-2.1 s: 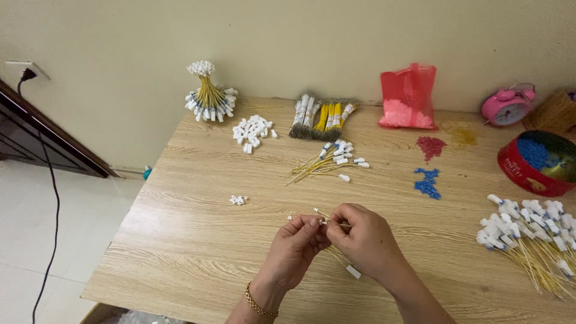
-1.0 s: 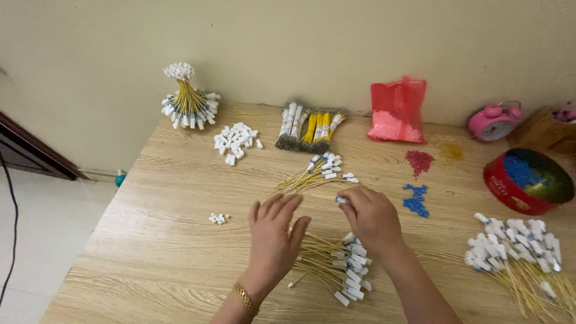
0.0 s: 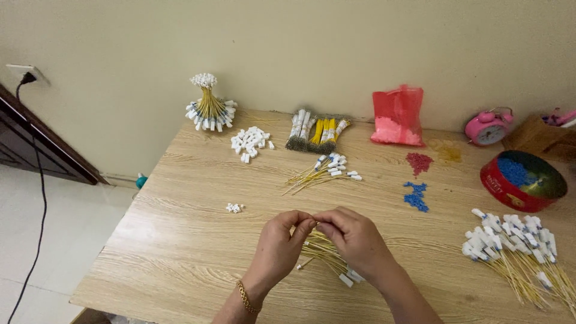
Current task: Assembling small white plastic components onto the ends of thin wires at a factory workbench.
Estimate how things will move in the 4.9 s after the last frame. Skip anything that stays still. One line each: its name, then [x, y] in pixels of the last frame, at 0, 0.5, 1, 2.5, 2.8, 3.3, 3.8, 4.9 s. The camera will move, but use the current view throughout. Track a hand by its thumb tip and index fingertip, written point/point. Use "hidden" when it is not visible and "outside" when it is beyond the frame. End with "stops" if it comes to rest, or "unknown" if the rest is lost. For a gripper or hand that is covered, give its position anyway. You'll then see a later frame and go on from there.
right hand: [317, 229]/[316, 219] [329, 223]/[325, 219] [322, 225]/[324, 218] [325, 231]/[325, 231] [323, 231]/[324, 233] [324, 231]/[325, 231] [325, 232]/[326, 233] [320, 230]/[324, 232]

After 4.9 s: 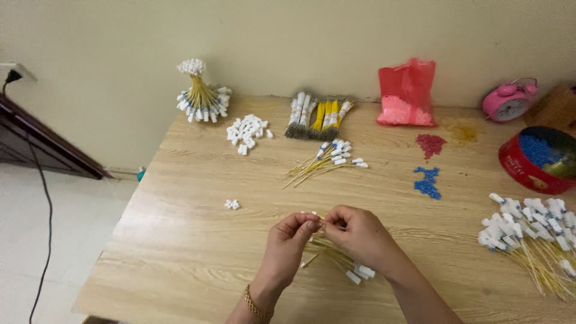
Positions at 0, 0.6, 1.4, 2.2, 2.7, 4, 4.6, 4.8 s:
yellow wire with white plug: hidden [360, 167] [352, 214] [327, 219] [325, 220] stops
left hand: [312, 223]/[317, 221] [303, 216]/[303, 212] [311, 222]/[314, 227] [319, 222]/[322, 221] [316, 222]/[318, 222] [306, 221]/[317, 223] [307, 222]/[314, 225] [305, 222]/[310, 224]
right hand: [324, 227]/[329, 228] [357, 172]/[362, 167] [391, 220]/[397, 208] [334, 223]/[331, 221] [331, 227]/[330, 223] [330, 226]/[329, 228] [326, 227]/[325, 229] [326, 228]/[326, 226]

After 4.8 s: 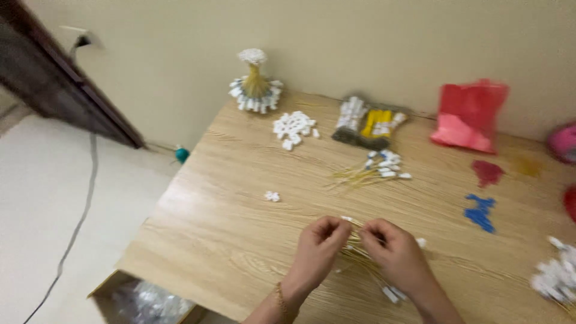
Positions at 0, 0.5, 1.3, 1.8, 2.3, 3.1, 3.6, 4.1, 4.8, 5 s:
yellow wire with white plug: [359, 229] [363, 230] [368, 232] [367, 242] [369, 243] [376, 243] [365, 231] hidden hidden hidden
yellow wire with white plug: hidden hidden hidden hidden hidden hidden hidden [382, 180] [404, 241] [400, 238]
left hand: [346, 227]/[350, 230] [291, 209]/[288, 199] [310, 211]/[308, 208] [348, 235]/[357, 232] [351, 237]/[360, 233] [354, 239]/[360, 235] [353, 234]/[358, 231] [337, 234]/[339, 226] [392, 240]/[390, 244] [357, 235]/[356, 241]
right hand: [363, 237]/[363, 235] [365, 235]/[365, 236] [368, 236]/[367, 239] [373, 246]/[374, 245] [375, 246]/[376, 245] [370, 243]/[373, 244] [364, 237]/[366, 239] [395, 185]/[395, 178] [426, 251]/[430, 239] [442, 246]/[448, 233]

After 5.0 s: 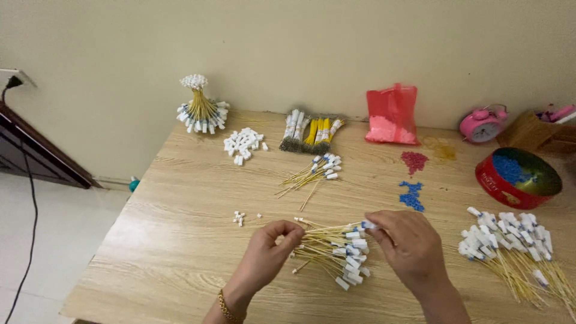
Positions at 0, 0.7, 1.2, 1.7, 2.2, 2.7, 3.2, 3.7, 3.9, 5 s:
yellow wire with white plug: [337, 229] [312, 234] [313, 234] [314, 234] [312, 237] [311, 236] [313, 234] [316, 231] [315, 232] [314, 246]
small white connector: hidden hidden hidden hidden hidden hidden hidden hidden [280, 223] [305, 245]
left hand: [302, 233]/[303, 239] [309, 236]/[314, 237] [307, 236]/[309, 237] [302, 235]/[307, 232] [302, 235]/[307, 235] [300, 238]/[304, 234] [279, 225]/[280, 224] [261, 217]/[258, 215] [276, 225]/[277, 223] [299, 247]/[303, 241]
right hand: [369, 229]/[371, 216] [320, 238]/[320, 237] [317, 238]/[318, 236] [321, 240]/[319, 240] [315, 242]/[314, 238] [316, 240]/[315, 241] [314, 238]/[316, 240] [317, 234]/[317, 236] [316, 236]/[316, 238] [317, 249]/[320, 251]

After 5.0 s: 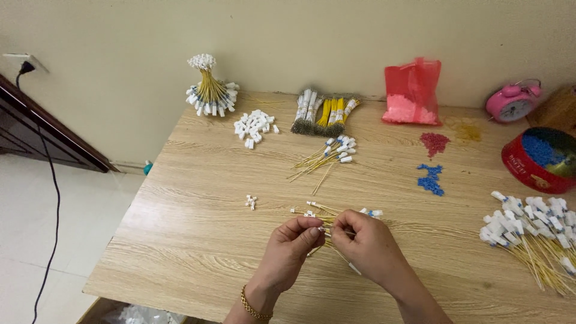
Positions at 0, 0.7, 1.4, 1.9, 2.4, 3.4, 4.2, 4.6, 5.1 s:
yellow wire with white plug: [325, 176] [325, 176] [325, 176] [328, 162] [343, 196] [324, 221] [328, 223] [328, 223] [322, 220]
left hand: [315, 230]/[319, 225] [318, 229]/[321, 226] [306, 229]/[309, 220] [311, 223]/[311, 214] [335, 200]/[331, 180] [322, 226]/[324, 226] [317, 225]/[322, 220] [317, 224]/[321, 222] [307, 216]/[309, 215]
right hand: [334, 232]/[337, 235] [328, 229]/[331, 232] [343, 156]/[343, 153] [340, 165]/[342, 159] [346, 202]/[350, 189] [333, 221]/[331, 220] [338, 223]/[336, 225] [336, 228]/[335, 229] [330, 225]/[332, 222]

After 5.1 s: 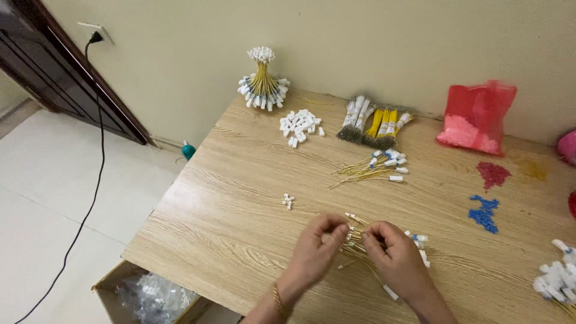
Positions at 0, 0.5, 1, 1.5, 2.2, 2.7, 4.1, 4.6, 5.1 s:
yellow wire with white plug: [362, 232] [366, 228] [371, 234] [372, 241] [372, 243] [365, 230] hidden hidden hidden
yellow wire with white plug: hidden hidden hidden hidden hidden hidden [394, 223] [368, 230] [370, 232]
small white connector: hidden hidden [346, 220] [358, 236] [362, 239] hidden hidden hidden hidden
left hand: [345, 226]/[346, 224] [296, 201]/[292, 200] [341, 222]/[344, 218] [350, 235]/[356, 231] [354, 239]/[360, 235] [349, 234]/[353, 231] [359, 228]/[359, 232] [365, 237]/[364, 233] [363, 236]/[366, 235]
right hand: [365, 238]/[368, 236] [366, 233]/[367, 237] [373, 239]/[372, 243] [377, 245]/[379, 248] [375, 245]/[380, 247] [369, 224]/[374, 230] [425, 218]/[429, 212] [374, 234]/[373, 230] [376, 237]/[375, 235]

